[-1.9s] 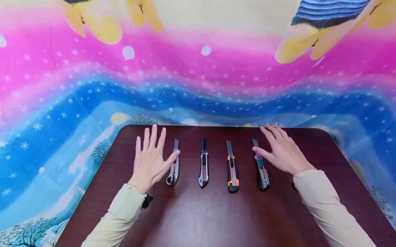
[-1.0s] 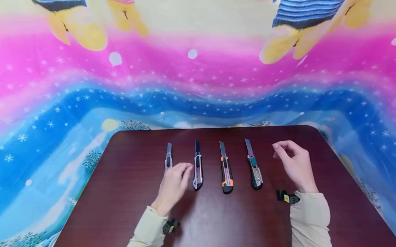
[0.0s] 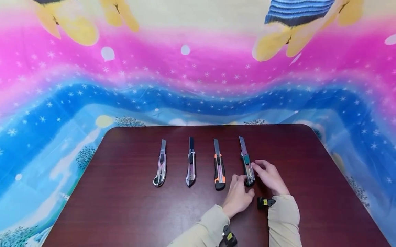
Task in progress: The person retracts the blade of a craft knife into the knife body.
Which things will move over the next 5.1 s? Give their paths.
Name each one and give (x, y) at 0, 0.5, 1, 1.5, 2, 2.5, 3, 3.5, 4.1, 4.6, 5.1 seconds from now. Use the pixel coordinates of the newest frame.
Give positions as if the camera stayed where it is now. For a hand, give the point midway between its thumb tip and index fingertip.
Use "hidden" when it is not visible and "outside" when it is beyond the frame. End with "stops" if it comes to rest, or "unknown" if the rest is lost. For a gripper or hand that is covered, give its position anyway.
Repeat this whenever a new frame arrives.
green and black craft knife: (247, 165) (246, 163) (247, 163) (250, 162) (249, 162) (228, 165) (211, 169) (202, 172) stops
left hand: (253, 184) (248, 176) (249, 176) (250, 175) (251, 178) (232, 183) (215, 187) (206, 188) (206, 187) stops
right hand: (256, 163) (252, 163) (253, 162) (257, 160) (253, 158) (231, 158) (210, 160) (202, 164) stops

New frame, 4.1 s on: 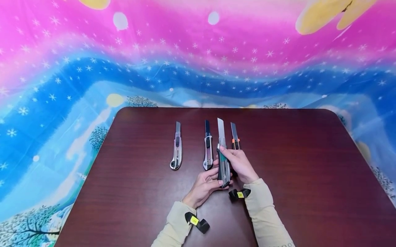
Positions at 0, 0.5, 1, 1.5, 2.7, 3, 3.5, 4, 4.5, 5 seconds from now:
left hand: (227, 176) (227, 175) (226, 173) (224, 169) (223, 167) stops

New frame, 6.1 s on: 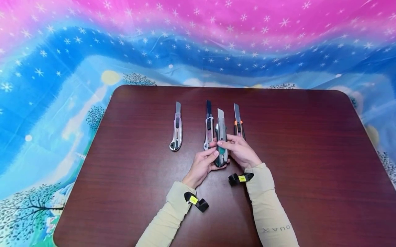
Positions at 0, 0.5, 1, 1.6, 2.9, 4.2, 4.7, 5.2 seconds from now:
green and black craft knife: (222, 142) (221, 141) (220, 141) (219, 140) (218, 140) (228, 145) (258, 136) (272, 141)
left hand: (223, 150) (222, 148) (221, 148) (221, 148) (220, 148) (229, 157) (235, 155) (244, 145)
right hand: (217, 142) (216, 143) (216, 142) (215, 143) (216, 143) (227, 152) (258, 138) (275, 142)

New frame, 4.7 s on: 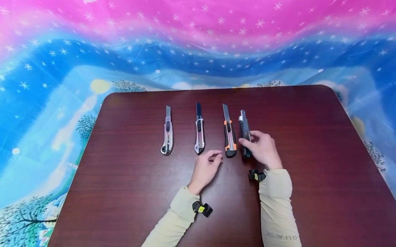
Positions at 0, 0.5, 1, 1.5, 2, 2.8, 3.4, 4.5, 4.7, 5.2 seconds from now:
green and black craft knife: (245, 134) (260, 138) (260, 140) (260, 139) (261, 135) (261, 134) (261, 134) (258, 131) stops
orange and black craft knife: (229, 134) (229, 134) (230, 133) (230, 133) (230, 133) (230, 131) (230, 128) (219, 144) (221, 142) (223, 142)
left hand: (224, 154) (232, 144) (235, 146) (237, 148) (234, 145) (233, 144) (232, 144) (226, 160) stops
right hand: (246, 136) (263, 139) (264, 140) (263, 144) (265, 142) (265, 141) (268, 138) (234, 133) (227, 133) (224, 134)

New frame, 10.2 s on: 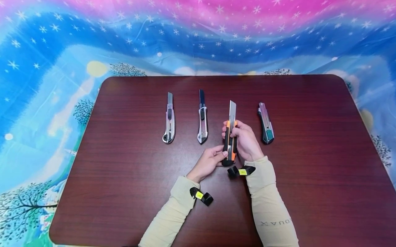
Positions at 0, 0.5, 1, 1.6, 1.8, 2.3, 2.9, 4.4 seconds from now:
left hand: (232, 151) (232, 151) (232, 150) (232, 150) (232, 150) (230, 145) stops

